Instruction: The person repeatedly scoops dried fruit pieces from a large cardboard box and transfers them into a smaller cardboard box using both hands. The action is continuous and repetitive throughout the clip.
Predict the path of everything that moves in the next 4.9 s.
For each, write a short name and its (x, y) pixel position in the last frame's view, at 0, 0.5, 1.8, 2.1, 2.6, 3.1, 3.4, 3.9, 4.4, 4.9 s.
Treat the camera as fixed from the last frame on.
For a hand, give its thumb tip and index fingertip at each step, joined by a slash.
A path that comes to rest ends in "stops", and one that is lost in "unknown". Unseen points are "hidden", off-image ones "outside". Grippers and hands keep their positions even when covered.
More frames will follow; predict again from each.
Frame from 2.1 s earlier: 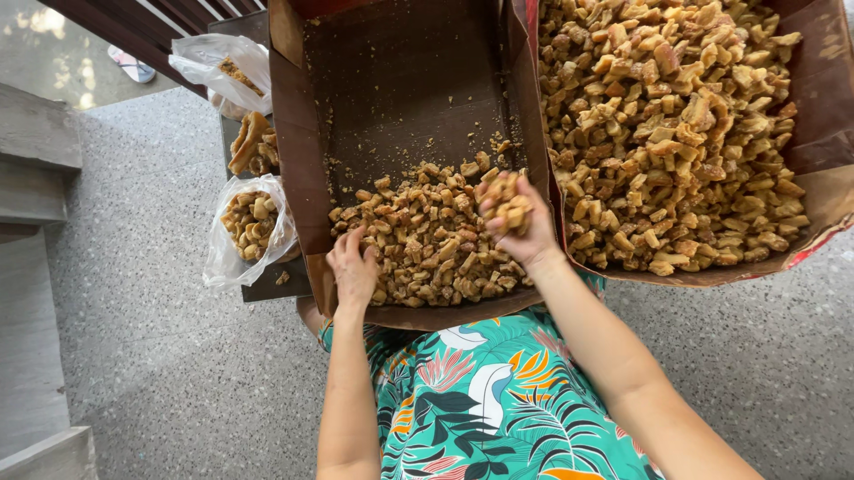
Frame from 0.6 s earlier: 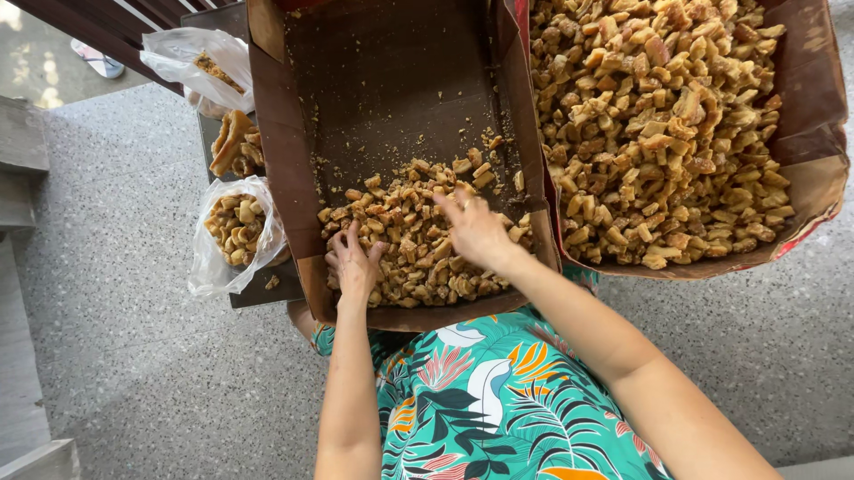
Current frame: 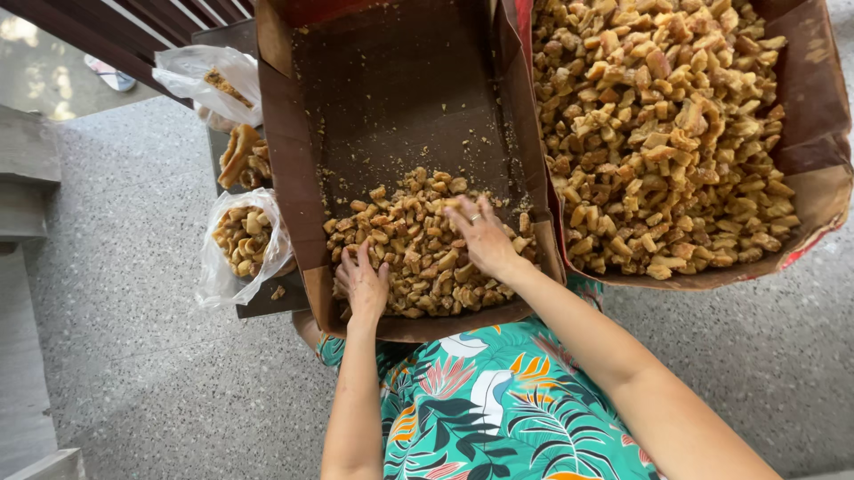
left hand: (386, 266)/(366, 240) (401, 250)/(397, 226) (541, 269)/(541, 240) (534, 262)/(528, 249) (512, 280)/(517, 259) (429, 260)/(432, 243) (406, 233)/(386, 212) (424, 267)/(407, 234) (434, 254)/(423, 243) (364, 252)/(377, 256)
right hand: (482, 239)/(448, 205) (528, 235)/(500, 200) (542, 189)/(542, 166) (542, 189)/(540, 166) (530, 192)/(527, 168) (516, 201)/(506, 183) (461, 207)/(454, 186) (454, 253)/(442, 225) (487, 211)/(464, 215) (486, 210)/(468, 214)

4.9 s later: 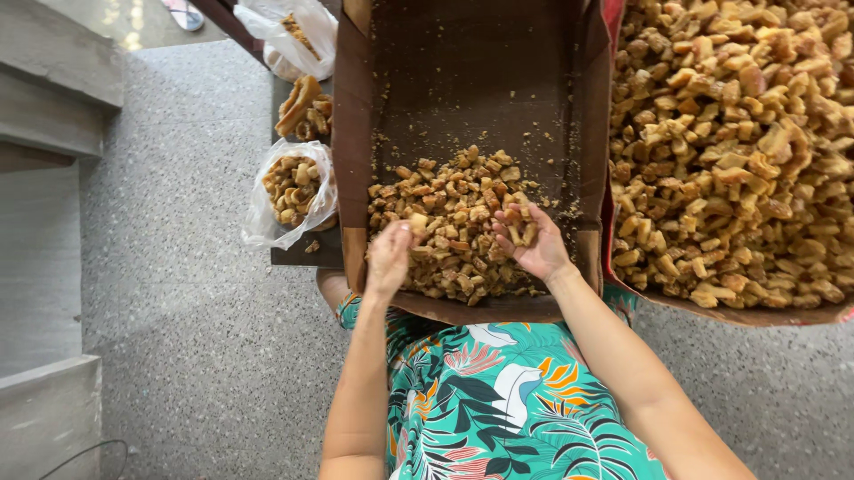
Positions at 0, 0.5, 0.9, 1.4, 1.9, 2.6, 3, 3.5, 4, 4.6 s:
handful of golden dried fruit pieces: (519, 223) (524, 230) (530, 226) (505, 212) (484, 222) (505, 225) (504, 225) (518, 223) (496, 232) (723, 151)
left hand: (404, 227)/(415, 232) (278, 198)/(274, 189) (454, 263)/(447, 227) (441, 213)/(443, 203) (440, 200)/(446, 188) (404, 282)/(372, 255) (408, 260)/(398, 251) (418, 219)/(428, 216) (459, 205)/(470, 199) (444, 235)/(442, 224)
right hand: (533, 205)/(513, 207) (540, 207)/(516, 211) (563, 202)/(531, 200) (530, 186)/(501, 182) (508, 194)/(479, 195) (526, 200)/(502, 192) (529, 202)/(504, 196) (544, 197)/(515, 188) (513, 201)/(493, 195) (753, 107)/(755, 97)

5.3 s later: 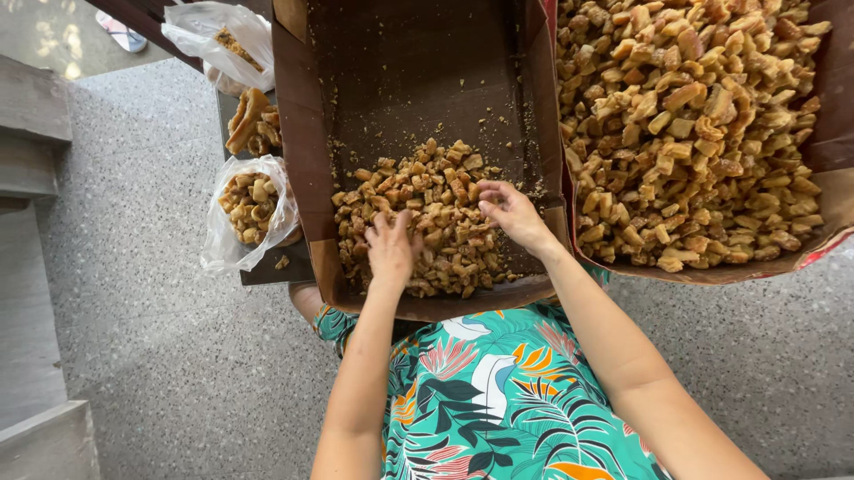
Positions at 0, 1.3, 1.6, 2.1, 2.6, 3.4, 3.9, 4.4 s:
handful of golden dried fruit pieces: hidden (514, 192) (512, 199) (463, 205) (465, 213) (469, 217) (465, 221) (662, 144)
left hand: (417, 239)/(408, 215) (491, 263)/(498, 222) (439, 246)/(428, 219) (431, 226)/(428, 203) (419, 255)/(423, 229) (390, 211)/(406, 213) (396, 216)/(390, 200) (416, 241)/(414, 213)
right hand: (480, 202)/(478, 183) (541, 164)/(514, 163) (540, 167)/(513, 164) (487, 171)/(455, 170) (472, 184)/(457, 185) (491, 184)/(463, 179) (472, 191)/(457, 193) (670, 101)/(697, 74)

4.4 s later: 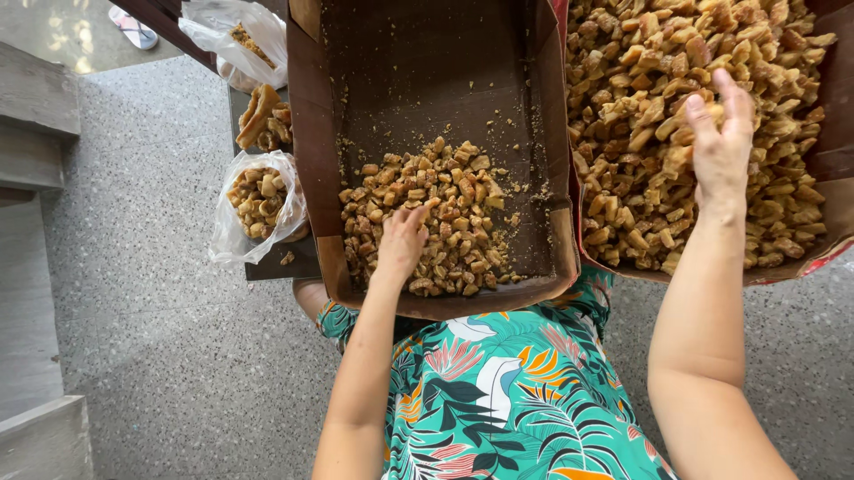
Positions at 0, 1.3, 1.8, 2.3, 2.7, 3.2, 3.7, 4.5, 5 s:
handful of golden dried fruit pieces: hidden (475, 225) (478, 224) (464, 223) (477, 223) (479, 227) (466, 228) (484, 215) (679, 122)
left hand: (424, 236)/(423, 208) (421, 212)/(386, 179) (410, 235)/(413, 211) (458, 232)/(466, 192) (367, 234)/(361, 208) (404, 233)/(398, 222) (462, 199)/(464, 192) (424, 227)/(420, 210) (446, 241)/(435, 198)
right hand: (689, 101)/(717, 74) (491, 194)/(468, 199) (495, 193)/(471, 196) (477, 188)/(444, 197) (485, 190)/(467, 191) (491, 190)/(466, 191) (485, 192)/(445, 200) (507, 181)/(477, 183) (754, 75)/(754, 50)

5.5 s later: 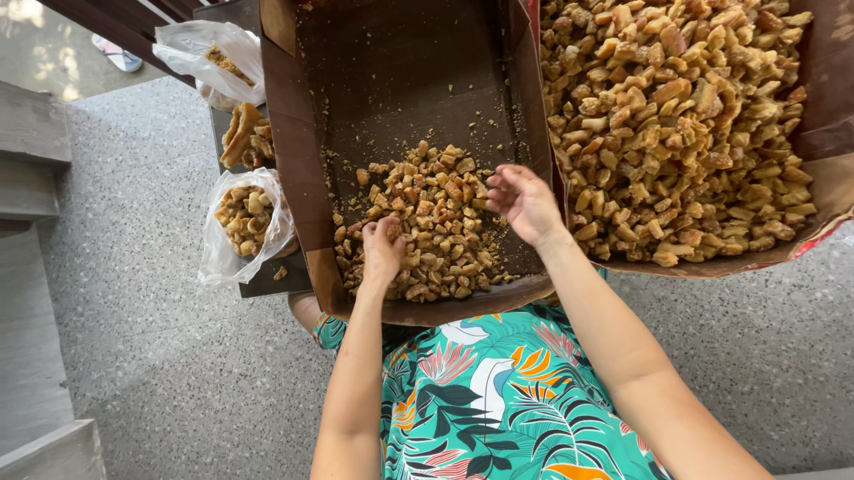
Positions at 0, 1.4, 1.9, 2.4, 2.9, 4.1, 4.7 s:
handful of golden dried fruit pieces: hidden (465, 225) (446, 231) (467, 224) (464, 228) (461, 239) (474, 225)
left hand: (401, 239)/(395, 218) (388, 232)/(392, 212) (426, 235)/(427, 199) (368, 257)/(338, 235) (384, 252)/(372, 230) (425, 203)/(417, 183) (426, 204)/(418, 179)
right hand: (507, 169)/(500, 171) (479, 191)/(454, 193) (459, 192)/(430, 203) (482, 192)/(457, 197) (481, 194)/(456, 200) (468, 205)/(445, 206) (485, 195)/(463, 194)

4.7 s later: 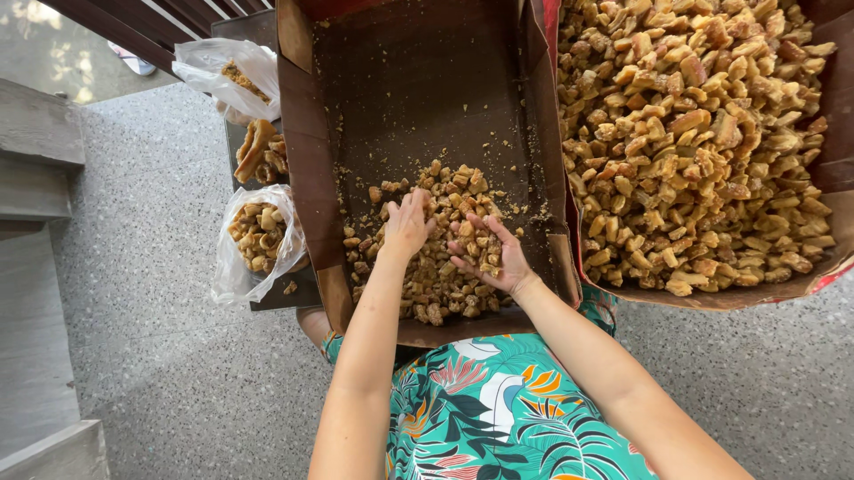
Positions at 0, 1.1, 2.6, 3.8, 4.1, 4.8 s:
left hand: (432, 223)/(425, 199) (431, 254)/(441, 226) (232, 260)/(221, 264) (477, 223)/(472, 184) (450, 209)/(451, 202) (453, 214)/(456, 196)
right hand: (492, 218)/(470, 216) (484, 217)/(464, 211) (500, 219)/(482, 222) (510, 200)/(511, 173) (478, 220)/(484, 194) (494, 215)/(499, 208)

